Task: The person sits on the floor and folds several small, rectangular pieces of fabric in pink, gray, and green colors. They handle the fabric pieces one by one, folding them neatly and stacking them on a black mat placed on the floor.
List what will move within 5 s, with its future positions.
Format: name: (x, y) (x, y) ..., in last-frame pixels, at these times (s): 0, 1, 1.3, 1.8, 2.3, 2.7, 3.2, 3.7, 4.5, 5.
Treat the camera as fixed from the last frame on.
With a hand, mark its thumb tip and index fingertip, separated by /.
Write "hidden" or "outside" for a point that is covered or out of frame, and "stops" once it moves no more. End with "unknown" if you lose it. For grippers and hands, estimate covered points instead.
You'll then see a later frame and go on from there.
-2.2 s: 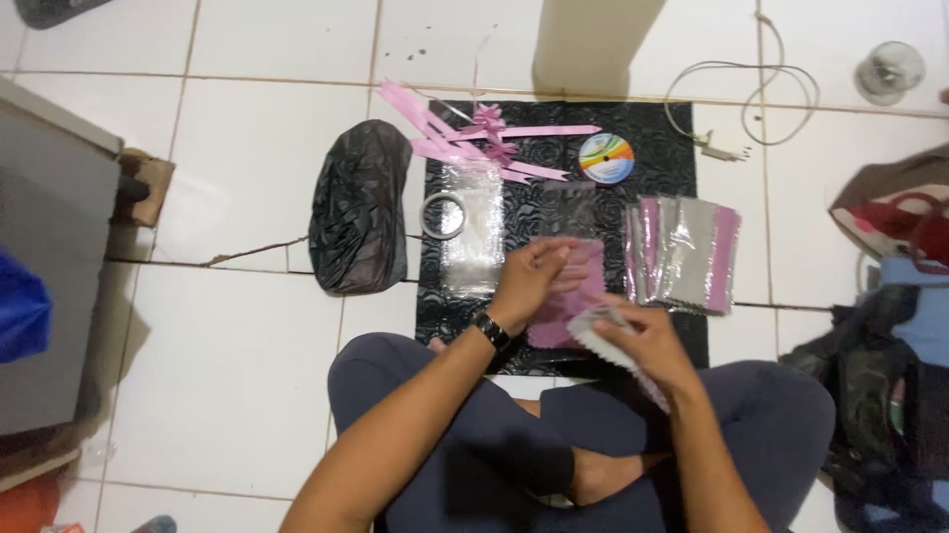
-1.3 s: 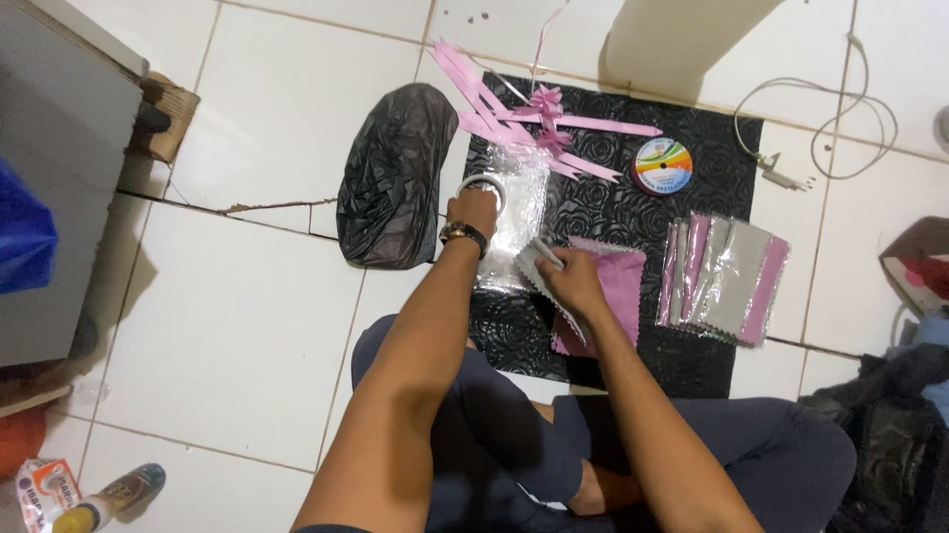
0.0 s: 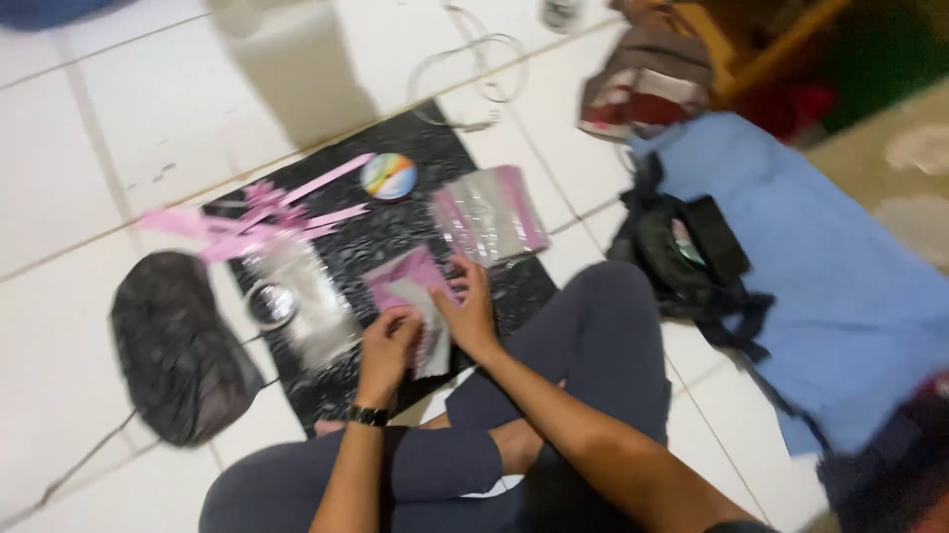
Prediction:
gray and pink cloth: (424, 323) (447, 323) (431, 317) (420, 310) stops
gray and pink cloth: (492, 213) (492, 213) (492, 213) (492, 213) (492, 213) (497, 222) (486, 234) (449, 354) stops
clear plastic sleeve: hidden hidden hidden hidden hidden (495, 221) (484, 234) (445, 356) (458, 340) (454, 351)
left hand: (417, 323)/(419, 316) (432, 322)/(430, 314) (408, 321)/(407, 317) (405, 319)/(390, 319) (405, 317)/(400, 299) (441, 306)/(421, 279) (434, 299)/(423, 277) (457, 341)/(459, 331) (464, 356)/(454, 350) (466, 356)/(460, 351)
right hand: (431, 290)/(452, 260) (449, 320)/(447, 317) (456, 294)/(452, 293) (443, 312)/(449, 299) (462, 298)/(465, 292) (511, 236)/(519, 230) (491, 244)/(502, 240) (484, 305)/(476, 315) (518, 276)/(510, 277) (497, 320)/(485, 315)

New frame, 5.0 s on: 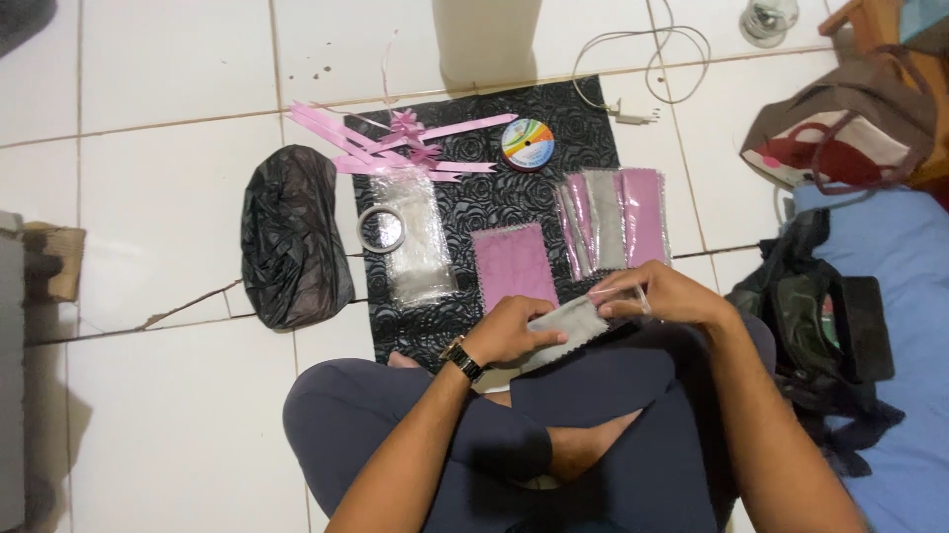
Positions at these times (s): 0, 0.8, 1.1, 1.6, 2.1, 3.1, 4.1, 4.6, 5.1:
gray and pink cloth: (555, 333) (601, 279) (721, 282) (529, 344) (462, 305) (516, 260) (542, 307) (513, 286) (508, 284)
clear plastic sleeve: (559, 330) (568, 307) (548, 307) (475, 242) (416, 247) (407, 241) stops
left hand: (562, 339)/(554, 331) (559, 331)/(559, 310) (551, 300)/(554, 294) (474, 241)/(477, 230) (394, 248)/(388, 239) (462, 223)/(476, 226) (527, 295)/(523, 295) (477, 275)/(480, 273) (478, 276)/(469, 247)
right hand: (606, 315)/(593, 306) (654, 241)/(664, 243) (764, 238)/(746, 180) (505, 314)/(510, 298) (440, 279)/(443, 272) (524, 238)/(521, 241) (555, 287)/(551, 281) (535, 286)/(534, 279) (532, 282)/(532, 280)

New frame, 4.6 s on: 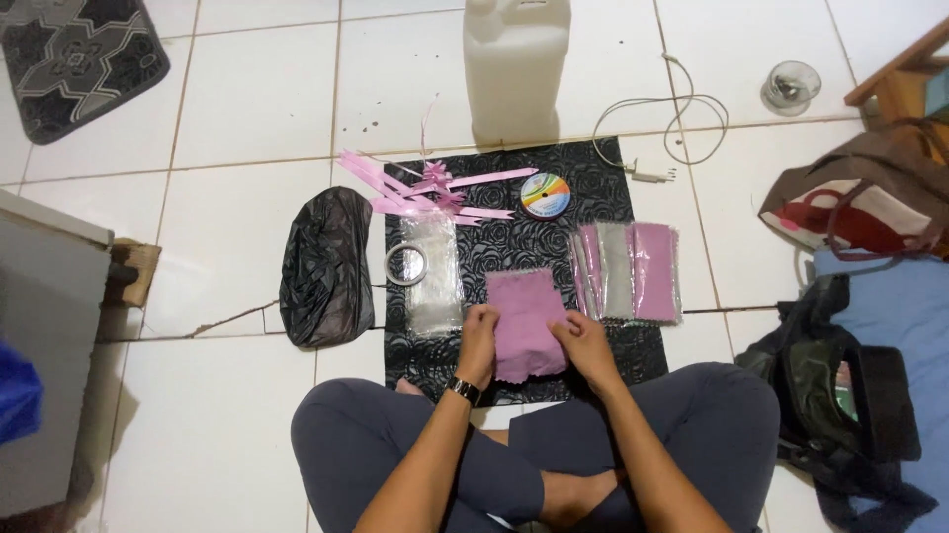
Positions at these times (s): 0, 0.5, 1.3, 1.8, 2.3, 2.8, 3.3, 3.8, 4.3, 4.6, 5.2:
gray and pink cloth: (655, 272) (655, 272) (655, 272) (655, 272) (655, 272) (655, 272) (655, 272) (655, 272) (650, 267) (652, 267) (550, 383)
clear plastic sleeve: (655, 272) (655, 272) (655, 272) (655, 272) (655, 272) (655, 272) (655, 272) (655, 272) (650, 267) (652, 267) (550, 383)
black smartphone: (888, 401) (888, 401) (888, 401) (888, 401) (888, 401) (889, 370) (886, 378) (920, 408) stops
left hand: (493, 313)/(497, 312) (495, 314)/(488, 287) (501, 324)/(487, 297) (552, 325)/(540, 297) (551, 332)/(538, 301) (550, 328)/(537, 297) (553, 328)/(540, 299) (552, 324)/(539, 295) (551, 325)/(539, 297) (549, 325)/(537, 297) (568, 355)/(557, 368)
right hand: (549, 327)/(548, 321) (547, 324)/(548, 323) (554, 350)/(561, 340) (636, 298)/(638, 291) (652, 289)/(665, 276) (863, 354)/(920, 347) (859, 390)/(924, 384) (691, 289)/(700, 278) (646, 298)/(671, 278) (655, 291)/(659, 290) (614, 366)/(589, 351)

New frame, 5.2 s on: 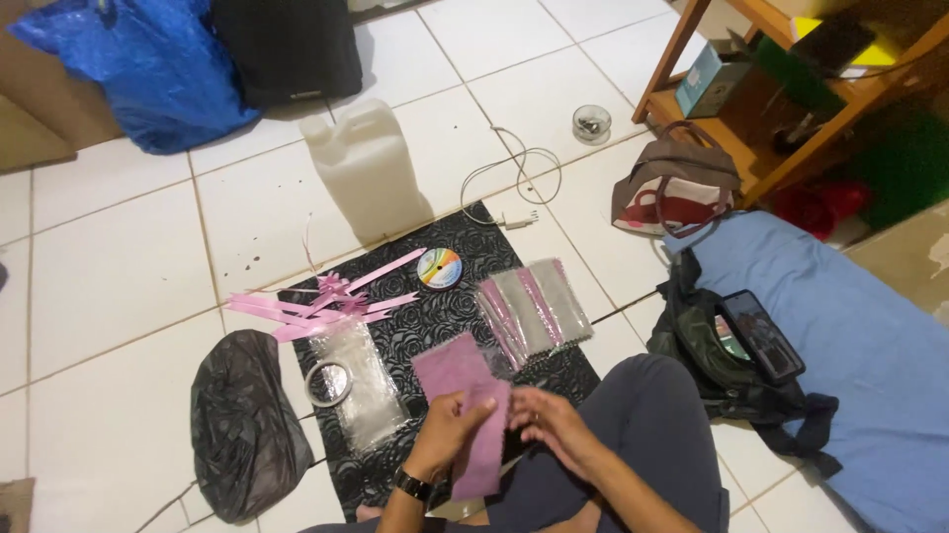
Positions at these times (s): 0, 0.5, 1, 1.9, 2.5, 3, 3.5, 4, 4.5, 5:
gray and pink cloth: (480, 440) (482, 444) (488, 435) (503, 432) (507, 408) (523, 374) (541, 390) (429, 446) (401, 431) (391, 438)
clear plastic sleeve: (480, 440) (494, 426) (502, 416) (504, 432) (500, 418) (501, 411) (460, 411) (358, 380) (365, 379) (352, 387)
left hand: (488, 406)/(482, 422) (501, 424)/(472, 440) (502, 408)/(489, 429) (513, 435)/(499, 447) (503, 425)/(499, 434) (500, 414)/(500, 425) (446, 368)/(466, 368) (287, 343)/(301, 330) (338, 393)/(339, 392) (332, 402)/(333, 402)
right hand: (528, 400)/(506, 396) (537, 376)/(534, 369) (541, 369)/(538, 365) (538, 425)/(526, 410) (538, 395)/(541, 392) (544, 350)/(538, 340) (515, 364)/(517, 367) (416, 428)/(435, 438) (385, 416)/(390, 412) (376, 423)/(380, 422)

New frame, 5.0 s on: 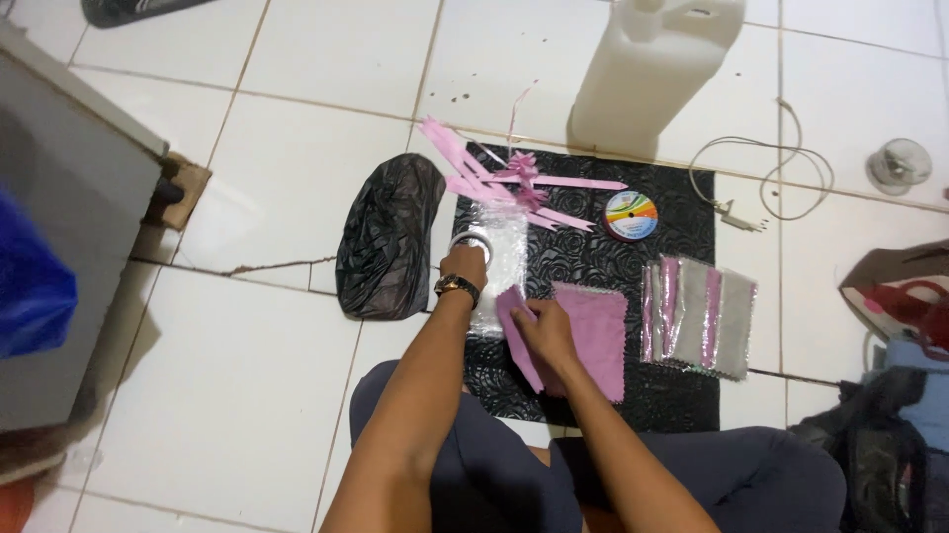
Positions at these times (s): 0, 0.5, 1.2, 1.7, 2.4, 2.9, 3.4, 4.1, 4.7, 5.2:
gray and pink cloth: (520, 336) (661, 350) (639, 353) (660, 358) (651, 362) (658, 357) (609, 342) (626, 334) stops
left hand: (474, 269)/(475, 269) (616, 345)/(616, 348) (615, 330)/(607, 322) (621, 327)/(617, 322) (634, 344)/(635, 334) (616, 334)/(612, 334) (567, 329)/(554, 309) (599, 339)/(598, 320) unknown
right hand: (515, 315)/(514, 315) (660, 326)/(655, 326) (696, 320)/(707, 310) outside (631, 362)/(635, 345) (651, 354)/(646, 348) (622, 339)/(621, 338) (730, 341)/(727, 334) (732, 324)/(733, 318) (725, 320)/(723, 315)

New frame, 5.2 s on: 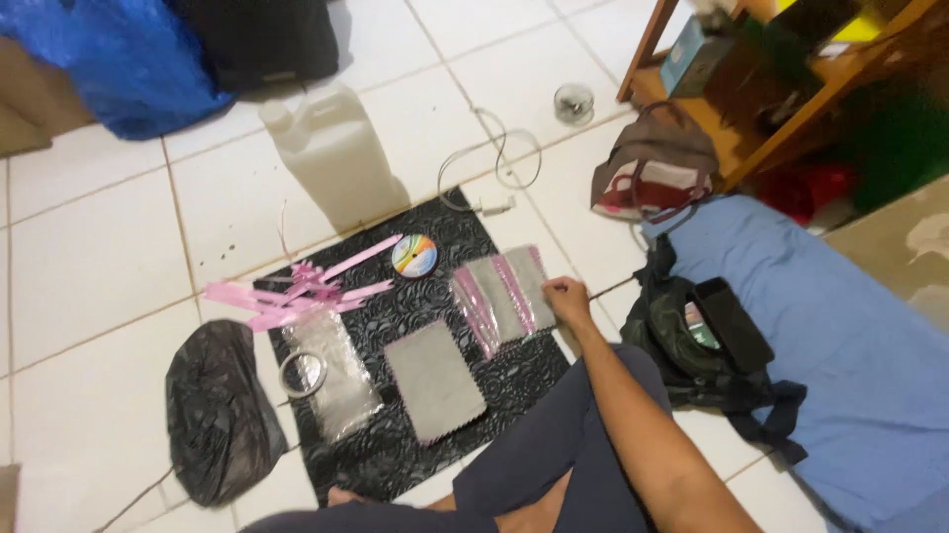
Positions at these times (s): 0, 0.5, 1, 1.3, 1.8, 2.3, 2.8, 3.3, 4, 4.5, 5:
gray cloth in clear sleeve: (532, 287) (532, 287) (546, 274) (552, 294) (505, 310) (449, 378) (433, 438) (430, 441) (444, 446) (443, 446) (430, 443)
right hand: (544, 291)/(544, 287) (542, 297)/(544, 298) (567, 299)/(558, 299) (564, 299)/(560, 295) (520, 304)/(552, 299) (479, 368)/(484, 354) (480, 343)/(482, 322) (514, 350)/(504, 346) (498, 430)/(489, 416) (491, 436)/(491, 428) (481, 424)/(481, 420)

